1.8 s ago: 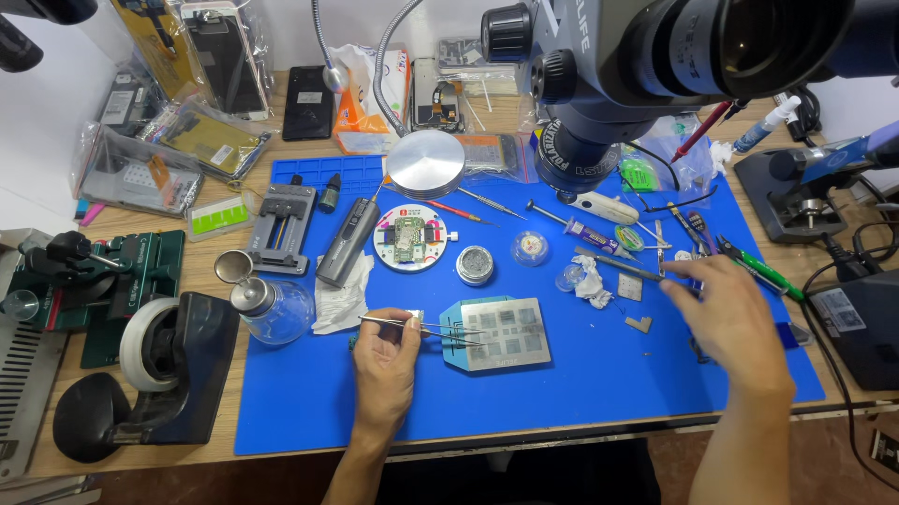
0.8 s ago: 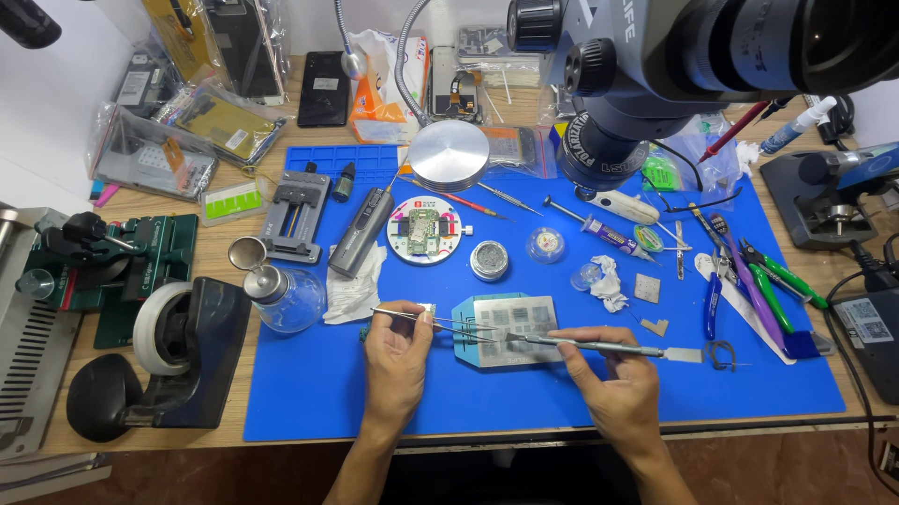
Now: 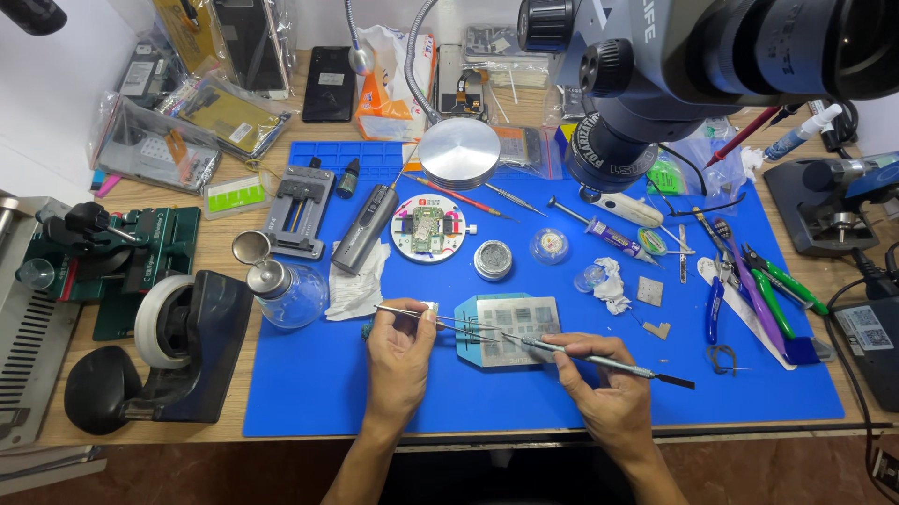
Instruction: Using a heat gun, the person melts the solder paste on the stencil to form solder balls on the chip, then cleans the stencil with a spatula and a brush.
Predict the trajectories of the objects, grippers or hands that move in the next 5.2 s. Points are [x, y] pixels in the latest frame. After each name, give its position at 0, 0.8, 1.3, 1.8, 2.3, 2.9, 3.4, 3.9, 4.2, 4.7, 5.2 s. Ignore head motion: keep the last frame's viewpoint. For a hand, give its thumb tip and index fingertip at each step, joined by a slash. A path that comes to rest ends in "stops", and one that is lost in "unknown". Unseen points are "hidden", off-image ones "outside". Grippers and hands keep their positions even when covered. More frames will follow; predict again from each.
double-ended metal spatula: [593, 358] [594, 363] [595, 363] [594, 362] [596, 362] [594, 362] [627, 360] [626, 358] [620, 360] [619, 361] [709, 373]
right hand: [557, 359]/[566, 350] [557, 363]/[566, 356] [557, 363]/[565, 355] [556, 364]/[563, 355] [557, 364]/[564, 355] [556, 364]/[565, 355] [590, 356]/[605, 349] [590, 355]/[602, 347] [584, 358]/[594, 348] [583, 357]/[593, 348] [679, 357]/[666, 348]

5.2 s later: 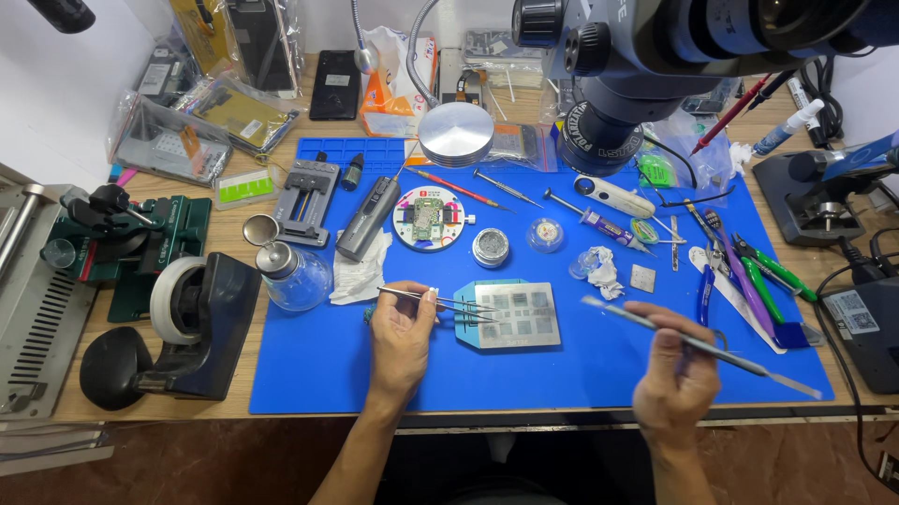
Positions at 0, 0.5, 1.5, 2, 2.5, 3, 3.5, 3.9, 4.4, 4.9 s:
double-ended metal spatula: [694, 342] [687, 298] [663, 309] stops
right hand: [666, 329]/[654, 321] [675, 296]/[693, 288] [890, 222]/outside unknown

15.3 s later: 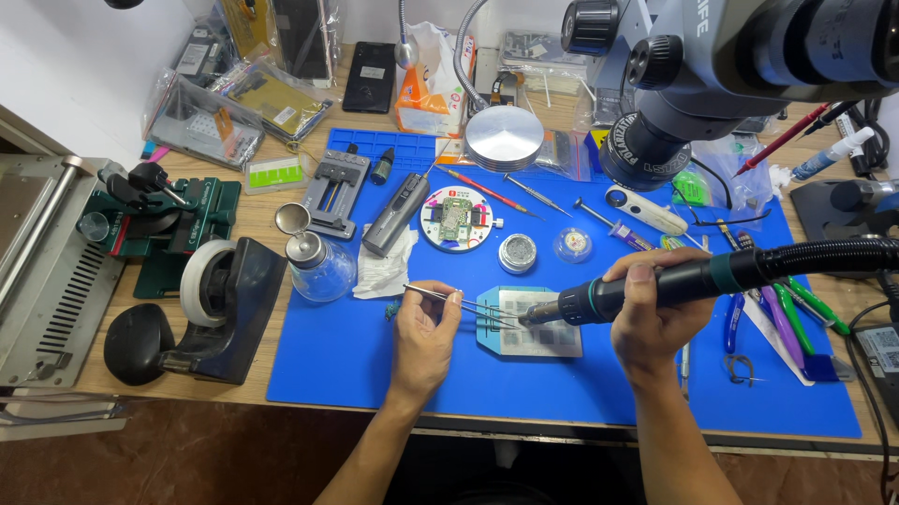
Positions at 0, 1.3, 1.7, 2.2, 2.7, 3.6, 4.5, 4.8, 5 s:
black hot air gun: [662, 288] [672, 293] [671, 294] [662, 294] [664, 291] [658, 294] [677, 297] [681, 313] [678, 320]
right hand: [638, 260]/[654, 261] [648, 264]/[665, 264] [644, 266]/[661, 267] [633, 270]/[651, 270] [639, 264]/[654, 267] [631, 268]/[647, 268] [655, 275]/[678, 267] [657, 293]/[681, 285] [654, 301]/[681, 293]

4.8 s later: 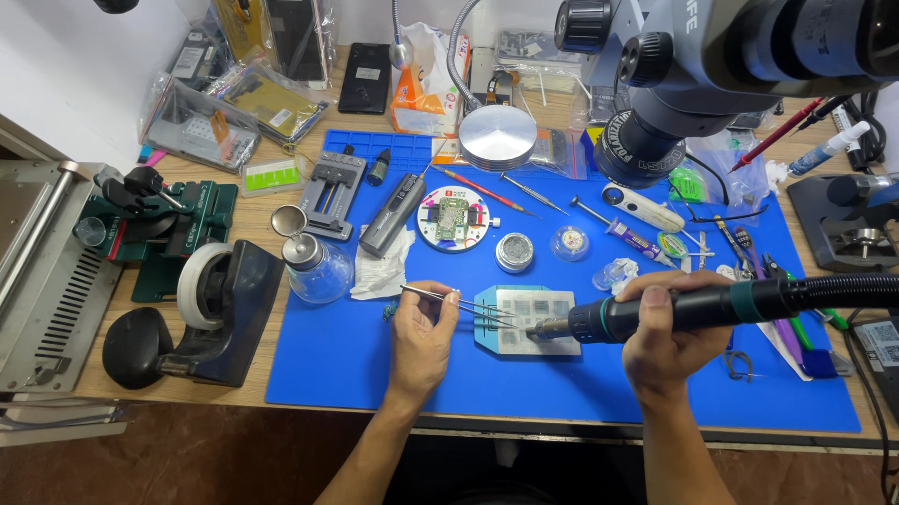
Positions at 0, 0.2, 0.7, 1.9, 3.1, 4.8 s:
black hot air gun: [677, 310] [674, 318] [671, 317] [657, 301] [655, 305] outside
right hand: [653, 291]/[677, 282] [650, 298]/[677, 290] [646, 298]/[674, 288] [633, 274]/[654, 275] [630, 279]/[650, 281] outside

